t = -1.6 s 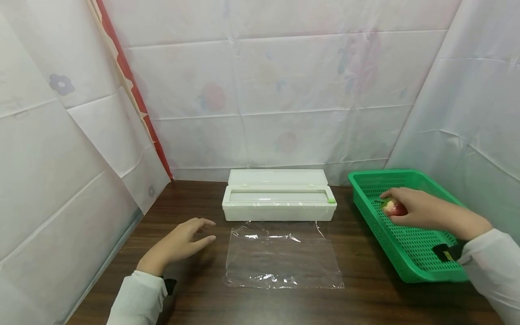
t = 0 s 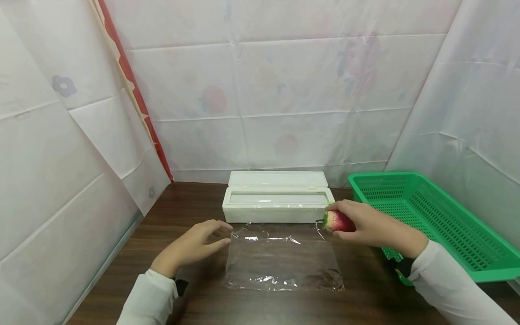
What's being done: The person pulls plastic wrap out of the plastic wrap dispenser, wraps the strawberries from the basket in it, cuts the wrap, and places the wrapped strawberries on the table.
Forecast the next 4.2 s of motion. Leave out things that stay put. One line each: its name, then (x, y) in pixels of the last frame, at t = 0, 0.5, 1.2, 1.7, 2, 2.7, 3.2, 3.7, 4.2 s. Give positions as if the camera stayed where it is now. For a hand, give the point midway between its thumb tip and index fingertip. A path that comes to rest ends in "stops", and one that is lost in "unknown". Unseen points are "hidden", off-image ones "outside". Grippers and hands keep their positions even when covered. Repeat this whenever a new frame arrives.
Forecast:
red strawberry: hidden (326, 231) (316, 240) (305, 248) (302, 250) (293, 254) (290, 257) (285, 260) (283, 268)

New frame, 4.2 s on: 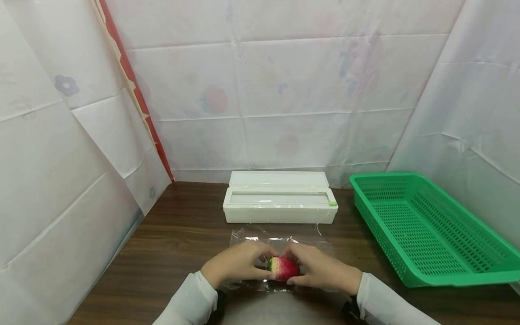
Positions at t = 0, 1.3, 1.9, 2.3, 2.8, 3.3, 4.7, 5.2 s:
left hand: (270, 269) (269, 272) (269, 271) (263, 268) (249, 267) (244, 289) (248, 285) (251, 276)
right hand: (277, 272) (276, 274) (277, 273) (281, 271) (297, 280) (303, 293) (301, 290) (301, 286)

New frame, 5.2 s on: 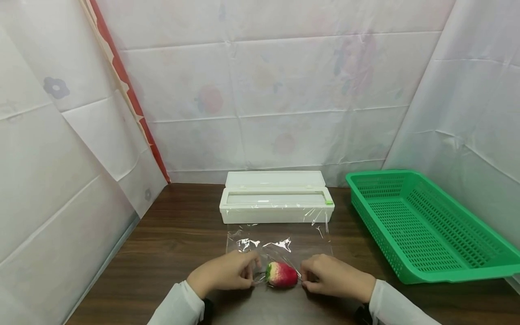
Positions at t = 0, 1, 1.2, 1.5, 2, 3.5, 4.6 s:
red strawberry: (282, 275) (281, 270) (281, 271) (281, 272) (279, 269) (279, 261) (276, 258)
clear plastic wrap sheet: (279, 254) (279, 249) (279, 249) (281, 248) (280, 246) (279, 244) (279, 241)
left hand: (249, 277) (256, 267) (256, 266) (273, 273) (270, 272) (270, 259) (267, 252)
right hand: (299, 286) (292, 270) (291, 270) (291, 271) (293, 274) (287, 261) (276, 259)

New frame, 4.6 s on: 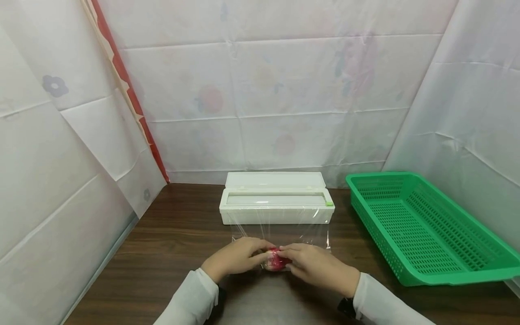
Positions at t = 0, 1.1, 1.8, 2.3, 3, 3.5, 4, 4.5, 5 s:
red strawberry: (275, 259) (278, 258) (277, 254) (277, 252) (275, 249) (275, 245) (275, 243) stops
left hand: (267, 253) (268, 256) (266, 256) (265, 253) (266, 250) (266, 246) (265, 245) (254, 241) (251, 237)
right hand: (276, 260) (275, 256) (276, 256) (275, 252) (270, 251) (271, 248) (270, 245) stops

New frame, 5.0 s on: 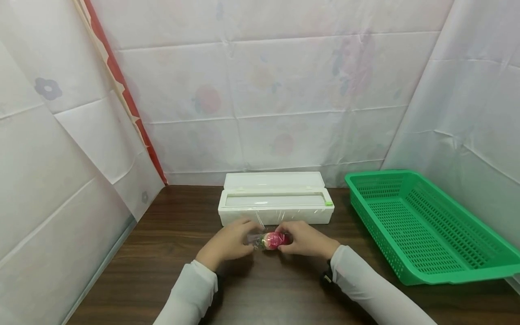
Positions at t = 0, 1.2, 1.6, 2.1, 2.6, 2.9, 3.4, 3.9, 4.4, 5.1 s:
left hand: (251, 239) (265, 234) (265, 232) (265, 230) (265, 231) (264, 232) (261, 229) (225, 200) (219, 202) (219, 203)
right hand: (270, 243) (275, 231) (281, 234) (271, 232) stops

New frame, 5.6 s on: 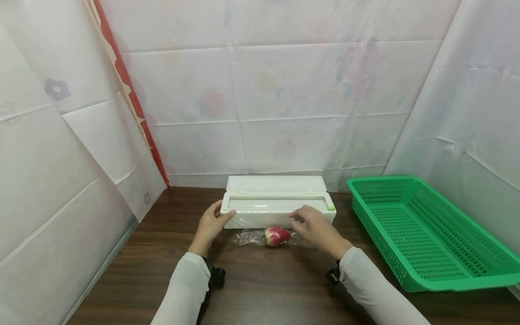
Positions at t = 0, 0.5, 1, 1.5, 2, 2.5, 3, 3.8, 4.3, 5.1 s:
green cutter slider of the wrap dispenser: (331, 208) (330, 207) (330, 207) (329, 207) (329, 208) (329, 208) (329, 208) (324, 209) (321, 209) (317, 208)
right hand: (283, 222) (311, 205) (315, 210) (315, 211) (316, 211) (316, 211) (317, 211) (314, 211) stops

